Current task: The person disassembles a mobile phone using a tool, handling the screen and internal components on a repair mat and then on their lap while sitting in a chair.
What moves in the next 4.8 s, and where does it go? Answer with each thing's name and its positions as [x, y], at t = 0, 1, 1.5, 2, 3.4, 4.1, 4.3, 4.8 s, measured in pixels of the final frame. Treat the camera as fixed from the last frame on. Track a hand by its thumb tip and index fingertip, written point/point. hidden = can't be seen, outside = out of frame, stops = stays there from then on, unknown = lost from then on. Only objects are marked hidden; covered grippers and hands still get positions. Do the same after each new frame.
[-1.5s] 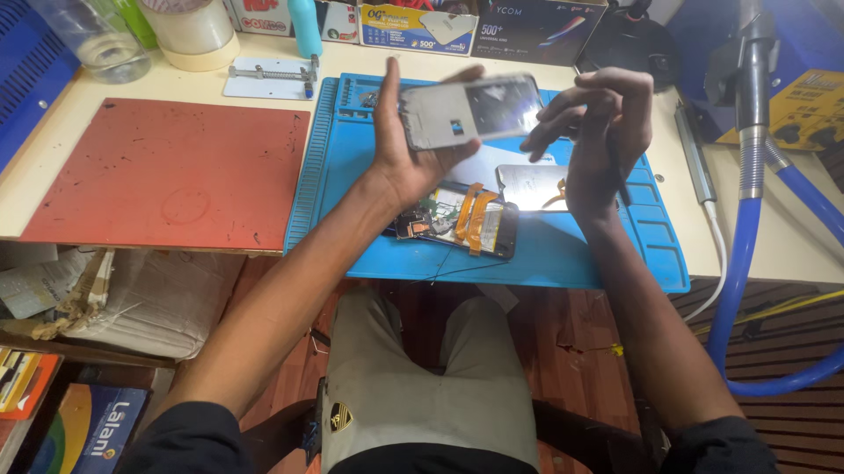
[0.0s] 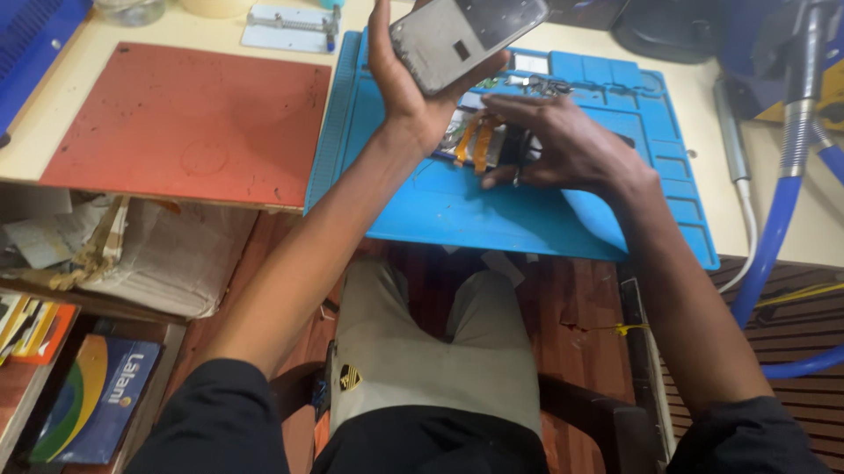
gray and black phone frame: [467, 36] [246, 263] [265, 270] [306, 281] [327, 298] [333, 299] stops
thin black pry tool: [517, 169] [380, 355] [358, 308] hidden [369, 250] [366, 250] [359, 251] [357, 257]
opened phone body with orange flex cables: [480, 141] [459, 113] stops
left hand: [375, 2]/outside [119, 224]/[233, 216] [217, 246]/[264, 244] [289, 263]/[302, 263] [318, 282]/[320, 278] [324, 287]/[331, 286] [331, 292]/[338, 291] [325, 291]/[332, 289]
right hand: [487, 193]/[485, 100] [322, 376]/[375, 349] [344, 301]/[340, 296] [361, 267]/[361, 267] [366, 247]/[369, 249] [361, 250]/[365, 253] stops

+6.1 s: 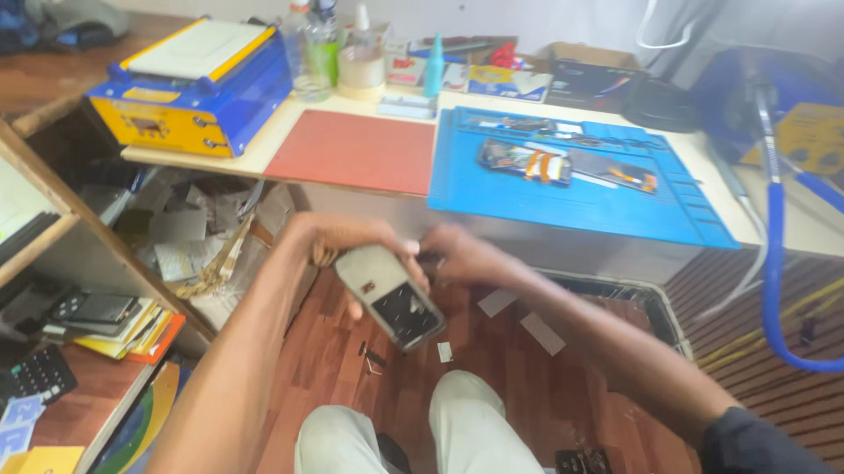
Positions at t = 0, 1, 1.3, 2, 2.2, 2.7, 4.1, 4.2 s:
gray and black phone frame: [389, 295] [554, 177] [576, 147] [577, 158] [578, 159] [569, 153] [558, 163] [559, 167]
thin black pry tool: [435, 267] [604, 130] [611, 120] [632, 153] [639, 150] [643, 165] stops
left hand: [413, 251]/[419, 285] [570, 124]/[567, 151] [592, 94]/[599, 123] [589, 110]/[598, 139] [584, 107]/[601, 140] [562, 101]/[591, 132] [544, 120]/[573, 134] [548, 125]/[580, 139]
right hand: [426, 272]/[412, 252] [579, 110]/[576, 103] [584, 91]/[584, 96] [600, 108]/[594, 110] [607, 109]/[594, 114] [607, 117]/[592, 122] [626, 117]/[596, 122] [625, 120]/[595, 124]

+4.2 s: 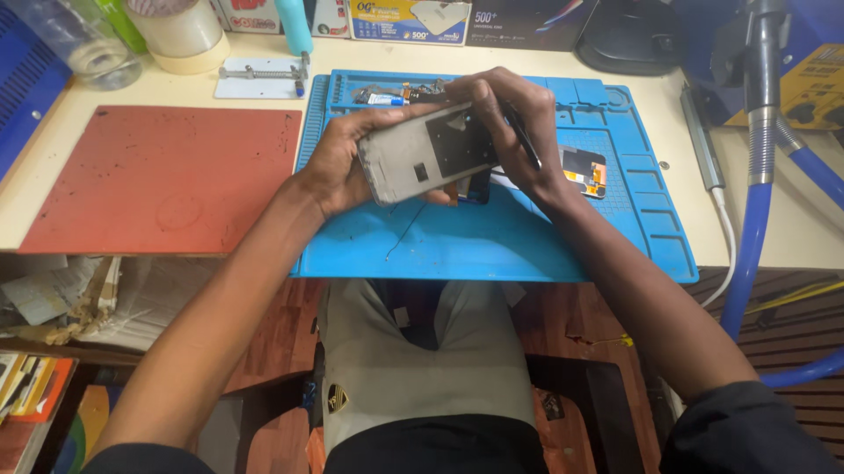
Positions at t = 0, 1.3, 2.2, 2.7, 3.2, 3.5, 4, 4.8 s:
gray and black phone frame: [429, 153] [436, 150] [442, 151] [441, 132] [434, 115] [430, 126] [424, 149] [415, 157]
thin black pry tool: [522, 134] [498, 113] [521, 131] [509, 96] [504, 80] [533, 113] [525, 125] [541, 121]
left hand: [393, 110]/[450, 109] [436, 93]/[472, 101] [444, 96]/[487, 69] [452, 28]/[488, 78] [440, 18]/[486, 67] [437, 42]/[481, 65] [436, 50]/[474, 87] [439, 66]/[478, 101]
right hand: [477, 84]/[456, 89] [462, 75]/[447, 71] [482, 70]/[463, 60] [472, 48]/[460, 39] [473, 30]/[462, 20] [503, 57]/[497, 48] [475, 69]/[494, 71] [472, 93]/[487, 86]

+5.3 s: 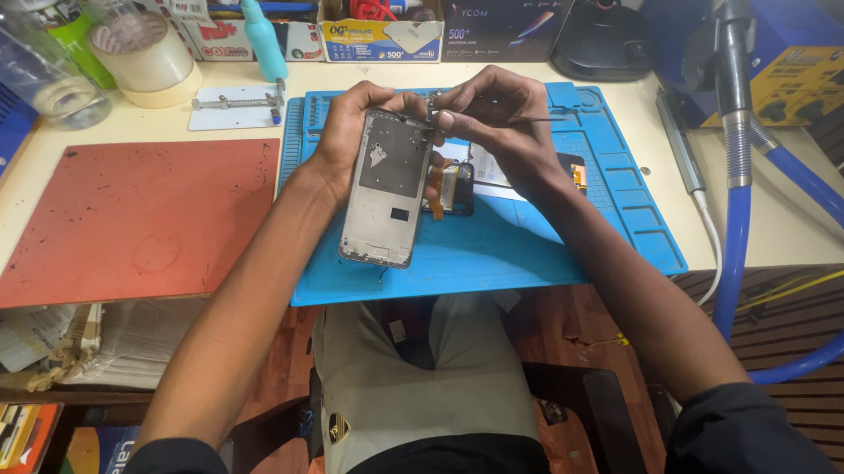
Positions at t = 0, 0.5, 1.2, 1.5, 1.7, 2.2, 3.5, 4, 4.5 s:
gray and black phone frame: [386, 187] [400, 204] [419, 204] [415, 205] [414, 206] [407, 211] stops
thin black pry tool: [512, 120] [516, 87] [482, 152] [482, 156] [481, 157] [482, 157] [494, 151] stops
left hand: [386, 87]/[421, 114] [402, 119]/[442, 123] [380, 79]/[446, 131] [381, 76]/[450, 132] [382, 74]/[449, 131] [380, 72]/[458, 139] [367, 63]/[440, 142] [370, 65]/[451, 147] [370, 63]/[451, 142]
right hand: [445, 121]/[459, 113] [460, 110]/[461, 93] [426, 145]/[432, 136] [423, 146]/[429, 137] [422, 147]/[427, 137] [422, 147]/[431, 143] [430, 142]/[440, 135] stops

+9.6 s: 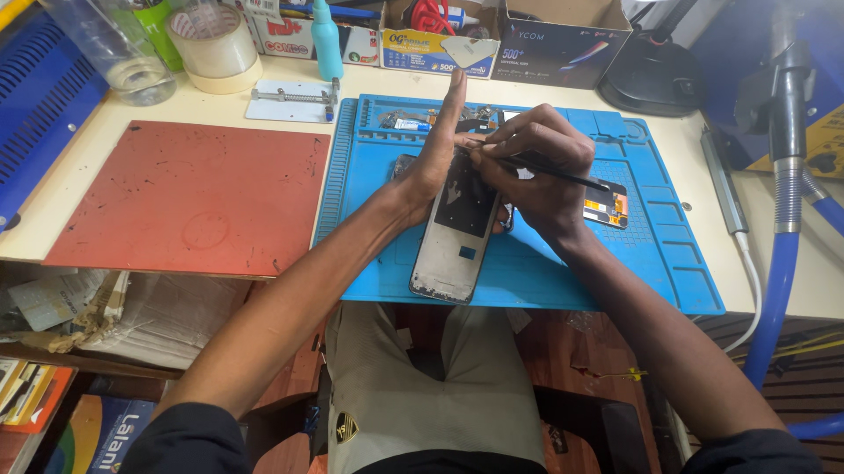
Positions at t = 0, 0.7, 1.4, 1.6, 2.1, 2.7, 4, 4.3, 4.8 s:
left hand: [447, 77]/[515, 171] [446, 80]/[517, 162] [442, 76]/[517, 164] [441, 78]/[515, 161] [474, 122]/[523, 158] [476, 126]/[520, 161] stops
right hand: [477, 156]/[492, 154] [475, 157]/[490, 153] [474, 160]/[491, 154] [476, 159]/[492, 154] [497, 147]/[516, 145] [494, 146]/[513, 144] [490, 148]/[507, 146] stops

